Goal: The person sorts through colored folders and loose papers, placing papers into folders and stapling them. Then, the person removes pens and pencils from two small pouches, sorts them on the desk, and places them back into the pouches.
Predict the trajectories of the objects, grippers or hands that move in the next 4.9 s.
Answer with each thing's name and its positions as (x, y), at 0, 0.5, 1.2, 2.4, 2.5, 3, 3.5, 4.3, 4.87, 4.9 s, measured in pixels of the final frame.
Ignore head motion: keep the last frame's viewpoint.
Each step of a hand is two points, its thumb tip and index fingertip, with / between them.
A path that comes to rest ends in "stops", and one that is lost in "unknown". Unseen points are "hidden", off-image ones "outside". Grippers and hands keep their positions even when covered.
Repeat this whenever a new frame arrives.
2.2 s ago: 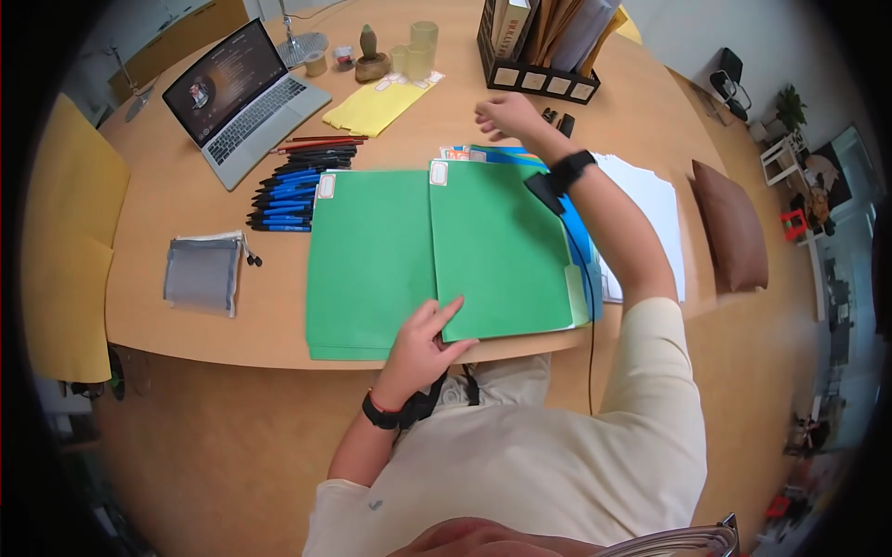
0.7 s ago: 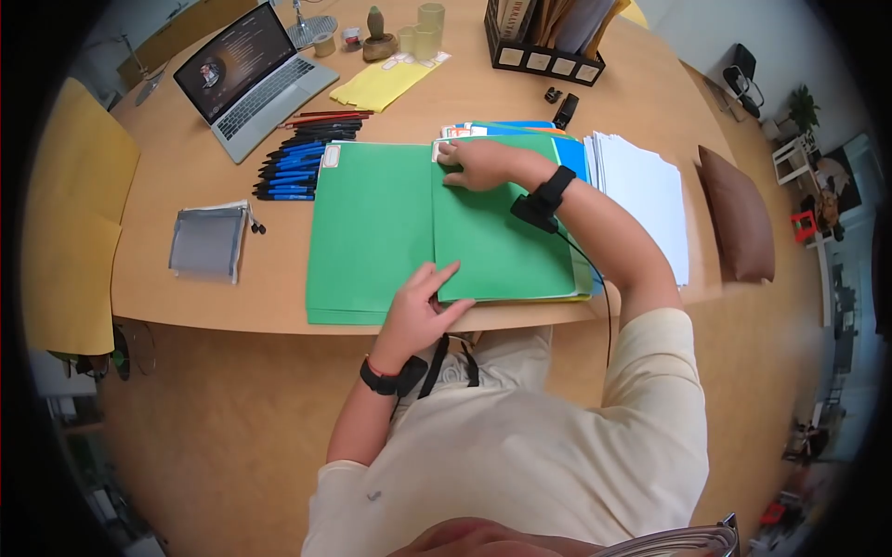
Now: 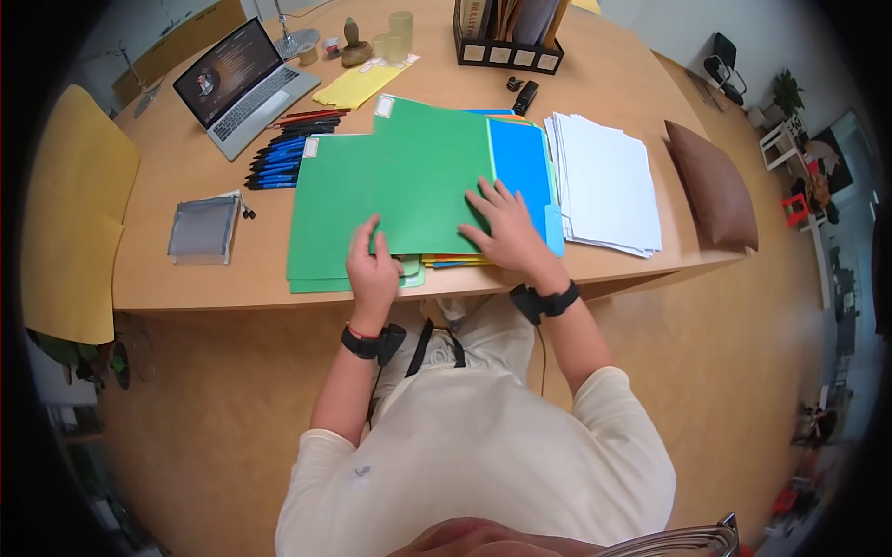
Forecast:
green file folder: (435, 178) (327, 197) (355, 199) stops
blue file folder: (519, 167) (519, 167) (519, 167) (504, 144) (504, 143) (497, 144) (432, 152) (403, 151) (383, 150) (383, 150)
white paper sheet: (609, 181) (609, 181) (609, 181) (609, 181) (609, 181) (611, 180) (610, 178) (552, 178) (478, 184) (478, 184)
left hand: (382, 234)/(379, 216) (282, 260)/(286, 248) (299, 265)/(300, 251) (451, 240)/(433, 219) (444, 234)/(433, 219) (411, 225)/(410, 226) (402, 244)/(399, 245) stops
right hand: (465, 227)/(474, 193) (460, 227)/(474, 191) (460, 227)/(473, 191) (574, 232)/(594, 213) (574, 230)/(595, 213) (579, 230)/(590, 216) (593, 230)/(589, 217) (515, 203)/(513, 195) (426, 254)/(423, 239) (425, 255)/(421, 238)

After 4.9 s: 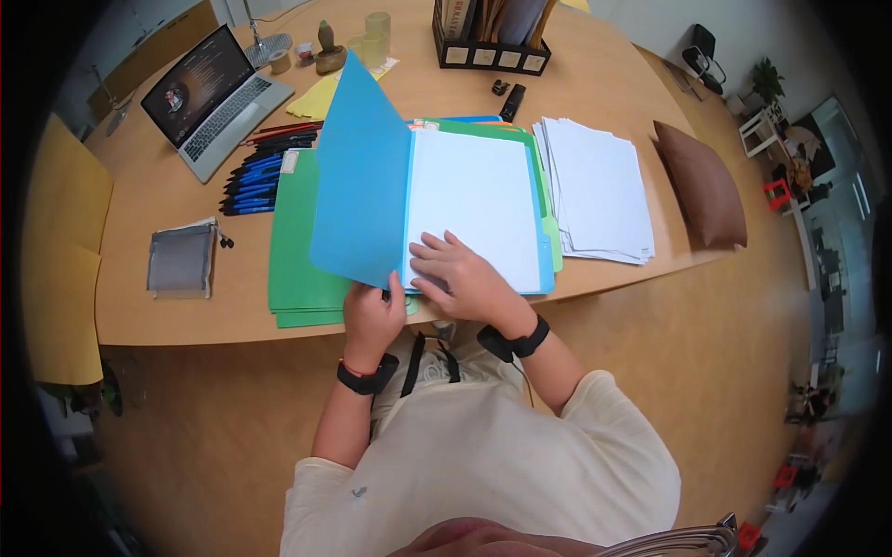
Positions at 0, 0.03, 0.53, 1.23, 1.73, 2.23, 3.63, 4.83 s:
blue file folder: (383, 202) (383, 202) (377, 203) (381, 198) (376, 198) (383, 194) (398, 193) (339, 201)
white paper sheet: (474, 206) (474, 206) (467, 205) (465, 221) (462, 214) (457, 217) (452, 228) (434, 200)
black stapler: (513, 102) (513, 102) (513, 102) (511, 113) (519, 70) (445, 72) (442, 93) (517, 111)
left hand: (397, 276)/(394, 274) (398, 276)/(394, 274) (400, 270)/(393, 266) (384, 274)/(385, 281) (380, 273)/(382, 277) (379, 278)/(376, 281) (381, 276)/(380, 267) (367, 268)/(375, 278)
right hand: (422, 284)/(417, 266) (421, 284)/(415, 266) (468, 254)/(456, 233) (500, 91)/(510, 104) (515, 76)/(510, 78) (446, 48)/(433, 68) (442, 51)/(442, 74) (514, 95)/(521, 102)

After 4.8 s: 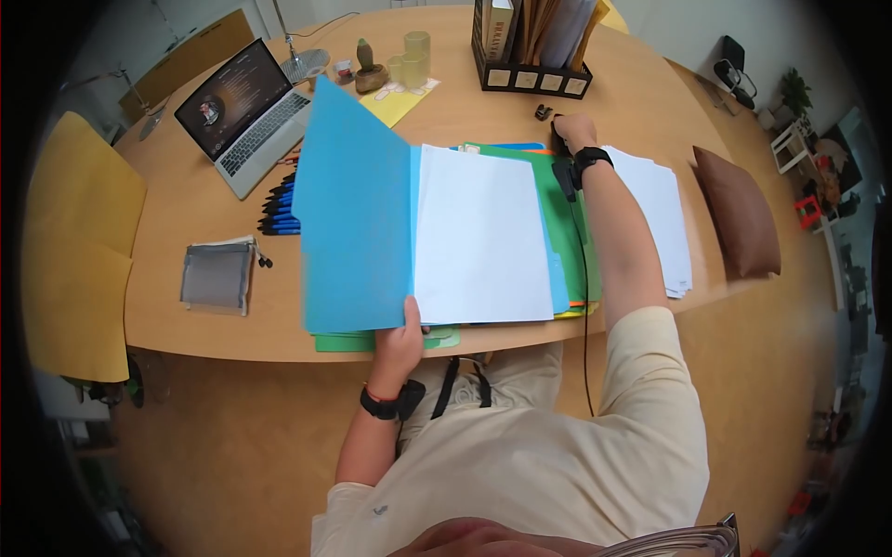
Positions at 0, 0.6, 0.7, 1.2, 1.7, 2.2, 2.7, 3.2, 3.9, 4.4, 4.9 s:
blue file folder: (383, 230) (390, 227) (389, 227) (433, 228) (490, 235) (476, 221) (461, 204) (474, 212) (481, 260) (460, 238) (371, 259)
white paper sheet: (481, 234) (481, 231) (481, 231) (491, 235) (522, 309) hidden hidden hidden hidden hidden hidden
left hand: (410, 298)/(418, 308) (416, 296)/(422, 306) (417, 295)/(422, 304) (426, 304)/(425, 271) (437, 316)/(436, 273) (459, 327)/(447, 293) (452, 321)/(446, 298) (449, 318)/(444, 300) (444, 313)/(441, 299) (403, 301)/(410, 286) (311, 316)/(310, 305)
right hand: (557, 120)/(563, 126) (548, 110)/(564, 119) (547, 133)/(553, 145) (521, 235)/(527, 203) (546, 196)/(542, 182) (450, 112)/(455, 111) (411, 104)/(418, 95) (399, 122)/(410, 119) (436, 213)/(430, 174) (552, 270)/(564, 244) (556, 268)/(566, 244)

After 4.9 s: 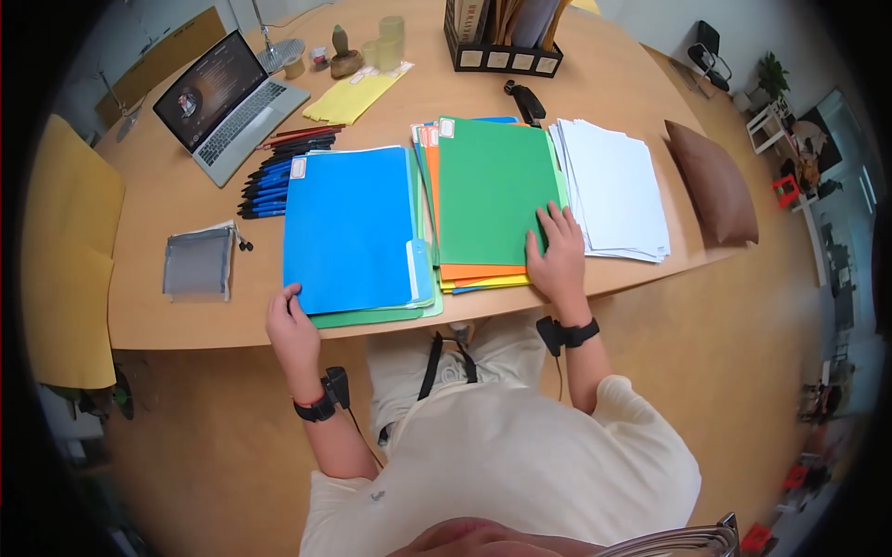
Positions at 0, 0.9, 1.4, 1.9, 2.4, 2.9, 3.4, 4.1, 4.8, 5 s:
blue file folder: (351, 230) (327, 214) stops
green file folder: (493, 192) (491, 201) (497, 196) (460, 202) (427, 206) (429, 208) (428, 207) (406, 202) stops
white paper sheet: (615, 188) (615, 188) (615, 188) (615, 188) (615, 188) (622, 186) (614, 185) (495, 211) stops
left hand: (293, 295)/(292, 284) (464, 279)/(450, 260) (463, 268)/(456, 261) (425, 269)/(424, 272) (425, 267)/(423, 257) (423, 269)/(423, 260) (424, 270)/(425, 261) (426, 270)/(428, 265) (427, 269)/(427, 261) (432, 269)/(432, 266)
right hand: (534, 235)/(542, 211) (559, 234)/(554, 226) (584, 230)/(571, 219) (549, 241)/(550, 233) (579, 237)/(587, 224) (594, 241)/(600, 232) (636, 232)/(636, 229) (450, 284)/(449, 273) (472, 297)/(454, 262) (472, 295)/(450, 259)

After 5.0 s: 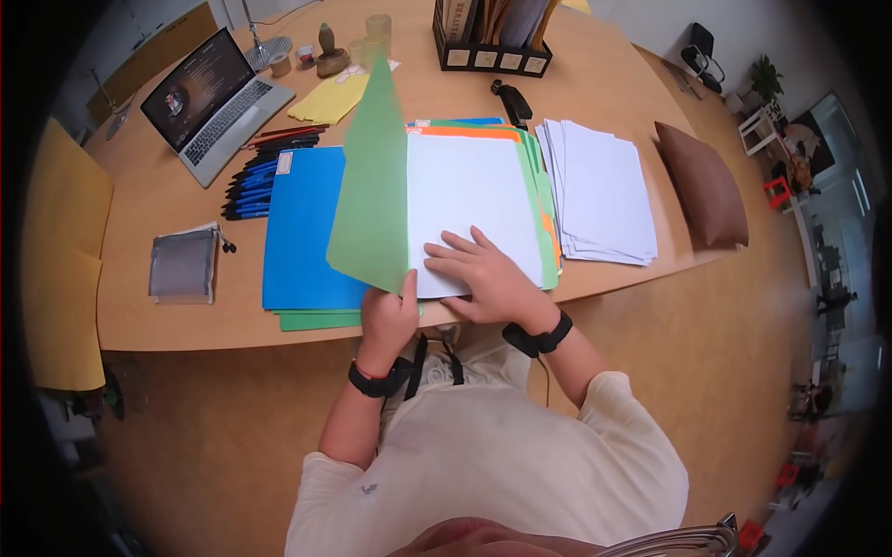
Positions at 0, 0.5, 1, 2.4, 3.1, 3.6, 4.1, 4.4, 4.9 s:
green file folder: (383, 202) (386, 201) (379, 200) (376, 197) (382, 196) (377, 195) (365, 195) (357, 201) (359, 203)
white paper sheet: (472, 209) (473, 213) (470, 219) (472, 215) (469, 225) (466, 219) (456, 208) stops
black stapler: (516, 104) (516, 104) (516, 104) (441, 87) (438, 98) (462, 103) (520, 111) stops
left hand: (412, 273)/(413, 269) (411, 265)/(410, 259) (402, 269)/(400, 272) (400, 274)/(401, 277) (403, 278)/(403, 281) (398, 279)/(400, 275) (397, 276)/(398, 272) (393, 269)/(395, 274) (391, 268)/(394, 276)
right hand: (453, 299)/(431, 262) (458, 296)/(429, 263) (469, 190)/(469, 174) (430, 74)/(432, 73) (422, 69)/(427, 91) (457, 73)/(455, 79) (518, 98)/(524, 104) (514, 95)/(521, 104) (487, 178)/(493, 171)

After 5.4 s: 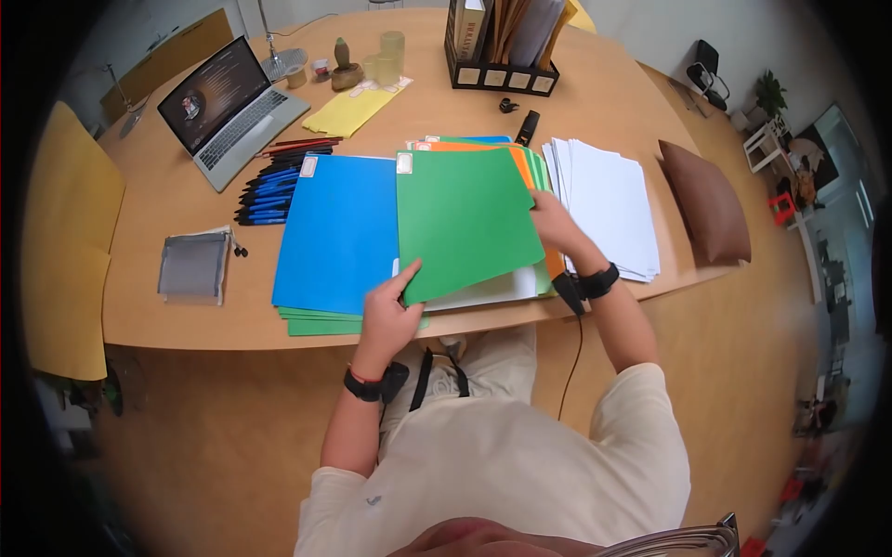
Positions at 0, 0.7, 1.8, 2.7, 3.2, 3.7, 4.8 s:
green file folder: (468, 223) (451, 214) (459, 228) (387, 231) (340, 237) (357, 236) (357, 236)
orange file folder: (521, 167) (521, 167) (521, 167) (521, 167) (521, 167) (521, 167) (465, 209)
white paper sheet: (495, 290) (474, 301) (481, 302) (385, 317) hidden hidden hidden
left hand: (417, 298)/(415, 261) (437, 305)/(417, 263) (438, 304)/(416, 262) (319, 291)/(307, 278) (279, 295)/(267, 284) (353, 290)/(331, 273) (400, 283)/(395, 272)
right hand: (512, 207)/(504, 201) (391, 103)/(396, 105) (408, 190)/(398, 172) (500, 261)/(508, 222) (501, 260)/(509, 223) (540, 253)/(557, 222) (577, 252)/(603, 243)

